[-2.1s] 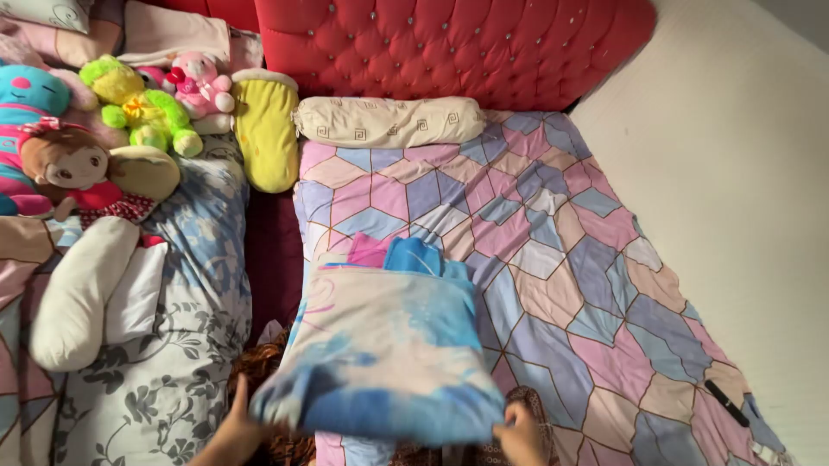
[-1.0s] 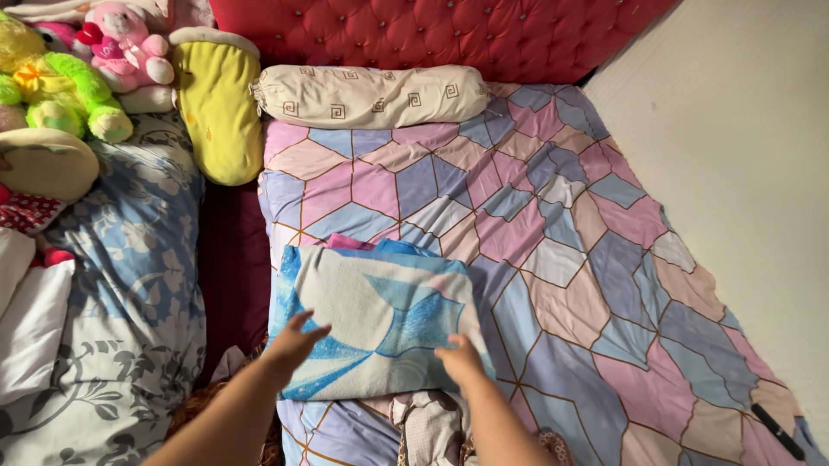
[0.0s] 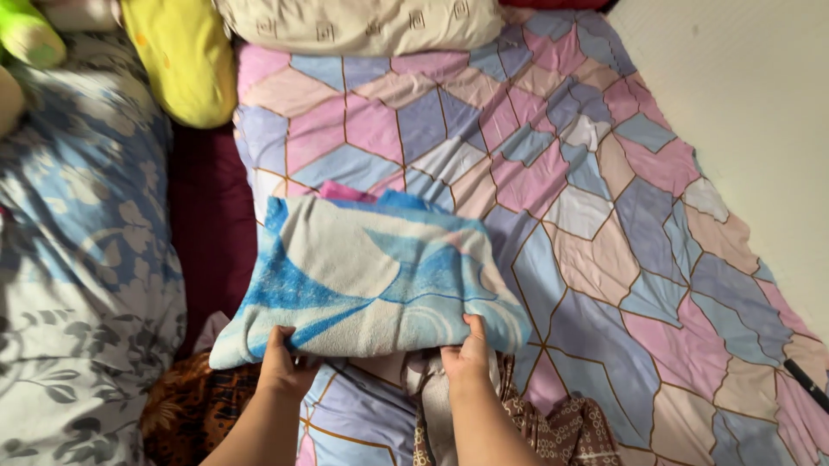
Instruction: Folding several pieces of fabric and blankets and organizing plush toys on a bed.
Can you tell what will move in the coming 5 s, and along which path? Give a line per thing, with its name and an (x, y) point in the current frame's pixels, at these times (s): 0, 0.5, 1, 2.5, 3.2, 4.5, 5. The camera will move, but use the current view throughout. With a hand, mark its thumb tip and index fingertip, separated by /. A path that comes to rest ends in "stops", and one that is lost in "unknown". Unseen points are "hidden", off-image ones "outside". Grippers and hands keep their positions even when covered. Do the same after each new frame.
blue and white fleece blanket: (373, 278) (297, 294) outside hidden hidden outside outside
left hand: (293, 326)/(294, 336) (95, 306)/(149, 270) unknown
right hand: (464, 312)/(462, 314) (473, 268)/(462, 255) (594, 265)/(561, 233) (87, 36)/outside outside outside outside

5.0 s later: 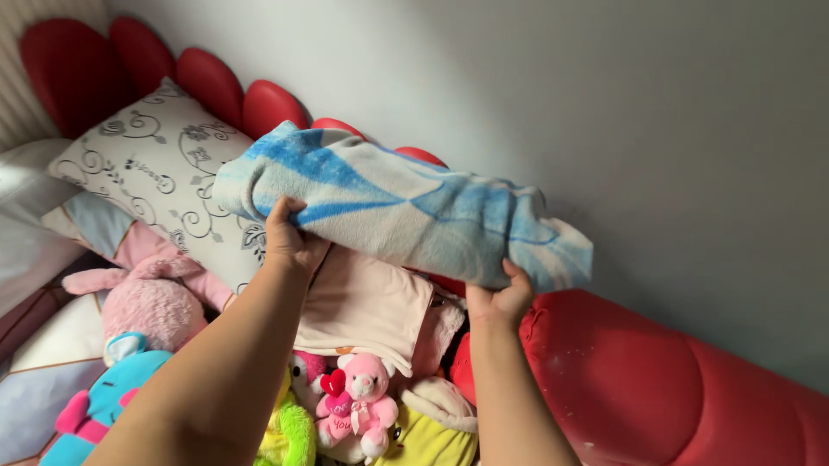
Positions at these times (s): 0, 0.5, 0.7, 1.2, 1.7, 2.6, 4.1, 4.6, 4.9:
blue and white fleece blanket: (404, 210) (363, 322) (357, 312) (370, 318) stops
left hand: (298, 199)/(318, 188) (305, 346)/(295, 345) (300, 319)/(298, 320) (326, 333)/(275, 330) (277, 336)/(285, 311) unknown
right hand: (506, 261)/(505, 235) (434, 388)/(426, 389) (425, 379)/(415, 377) (415, 347)/(412, 350) (460, 327)/(424, 299) unknown

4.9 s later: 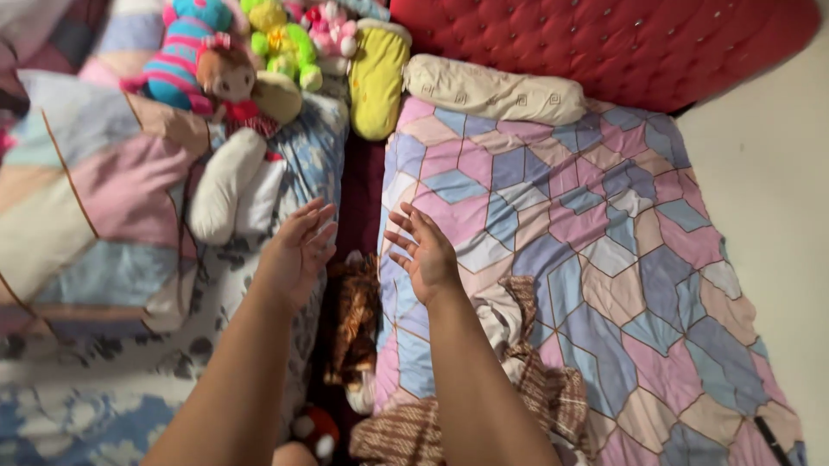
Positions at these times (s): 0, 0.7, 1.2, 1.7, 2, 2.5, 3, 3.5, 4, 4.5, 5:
brown and black batik cloth: (352, 321) (352, 321) (352, 321) (360, 296) (348, 284) (332, 296) (374, 346) (339, 385) (333, 404) outside (379, 453)
left hand: (310, 222)/(320, 205) (330, 298)/(335, 287) (342, 298)/(345, 293) (340, 304)/(344, 300) (332, 316)/(336, 310) (358, 316)/(330, 275) (338, 246)/(330, 242) (318, 249)/(310, 245) (299, 253)/(291, 223) (399, 294)/(391, 265) (404, 286)/(396, 279)
right hand: (420, 218)/(404, 208) (401, 292)/(393, 287) (376, 307)/(374, 305) (358, 332)/(358, 335) (370, 301)/(367, 297) (391, 258)/(386, 260) (443, 216)/(433, 216) (434, 214)/(420, 212) (444, 223)/(433, 230) (415, 239)/(402, 241) (437, 237)/(424, 243)

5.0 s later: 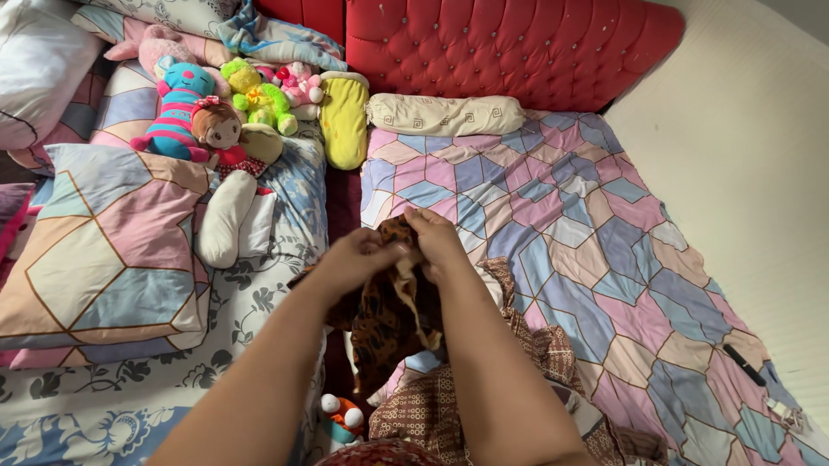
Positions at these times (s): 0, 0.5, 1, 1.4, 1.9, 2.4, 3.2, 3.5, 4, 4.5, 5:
brown and black batik cloth: (382, 308) (366, 314) (356, 298) (364, 281) (396, 288) (359, 313) (352, 307) (363, 307) (359, 303) (340, 305) (368, 315)
left hand: (389, 243)/(383, 243) (356, 236)/(360, 225) (344, 184)/(346, 166) (308, 193)/(305, 179) (384, 358)/(387, 308) (362, 261)/(371, 272) (377, 292)/(367, 211) (363, 239)/(367, 229) (340, 221)/(342, 213) (267, 206)/(265, 201) (262, 272)/(254, 252)
right hand: (408, 206)/(401, 215) (415, 221)/(406, 226) (385, 284)/(390, 279) (417, 265)/(409, 251) (433, 205)/(428, 187) (395, 246)/(397, 236) (380, 245)/(370, 234) (381, 245)/(379, 239) (397, 288)/(398, 281) (439, 287)/(436, 280) (462, 253)/(466, 244)

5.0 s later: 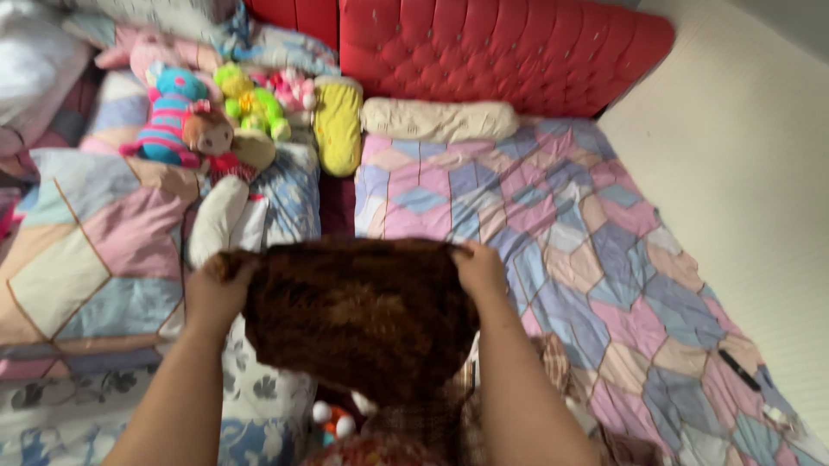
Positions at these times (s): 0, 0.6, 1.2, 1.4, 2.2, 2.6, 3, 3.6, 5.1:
brown and black batik cloth: (360, 317) (358, 300) (350, 317) (346, 317) (350, 344) (333, 350) (333, 351) (329, 329) (330, 305)
left hand: (254, 276)/(245, 255) (249, 251)/(262, 261) (338, 266)/(354, 268) (335, 265)/(351, 265) (354, 293)/(356, 262) (328, 320)/(351, 288) (336, 326)/(352, 287) (288, 311)/(309, 297) (248, 296)/(249, 297)
right hand: (453, 254)/(457, 245) (447, 236)/(444, 246) (382, 262)/(375, 261) (381, 262)/(375, 258) (371, 258)/(368, 254) (371, 274)/(384, 275) (376, 271)/(386, 271) (417, 275)/(404, 269) (327, 239)/(327, 244)

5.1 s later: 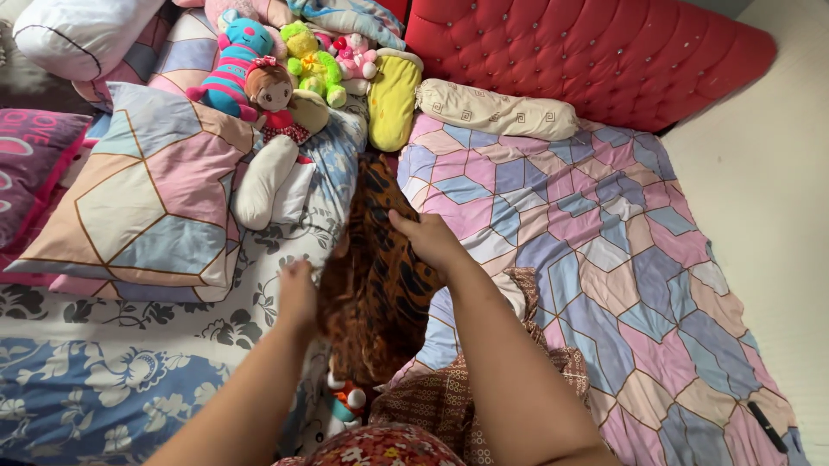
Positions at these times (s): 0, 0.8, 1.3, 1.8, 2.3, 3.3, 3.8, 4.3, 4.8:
brown and black batik cloth: (376, 278) (263, 293) (346, 254) (344, 256) (348, 256) (376, 236) (347, 232) (332, 238) (201, 247)
left hand: (297, 254)/(297, 256) (304, 252)/(344, 244) (275, 254)/(320, 227) (296, 292)/(337, 237) (314, 217)/(368, 225) (325, 249)/(355, 232) (322, 261)/(340, 231) (173, 290)/(232, 252) (165, 290)/(190, 286)
right hand: (391, 213)/(386, 218) (241, 272)/(249, 306) (376, 200)/(382, 192) (310, 331)/(339, 230) (387, 270)/(371, 215) (492, 246)/(451, 233) (410, 275)/(392, 259) (408, 248)/(397, 220) (281, 228)/(271, 211)

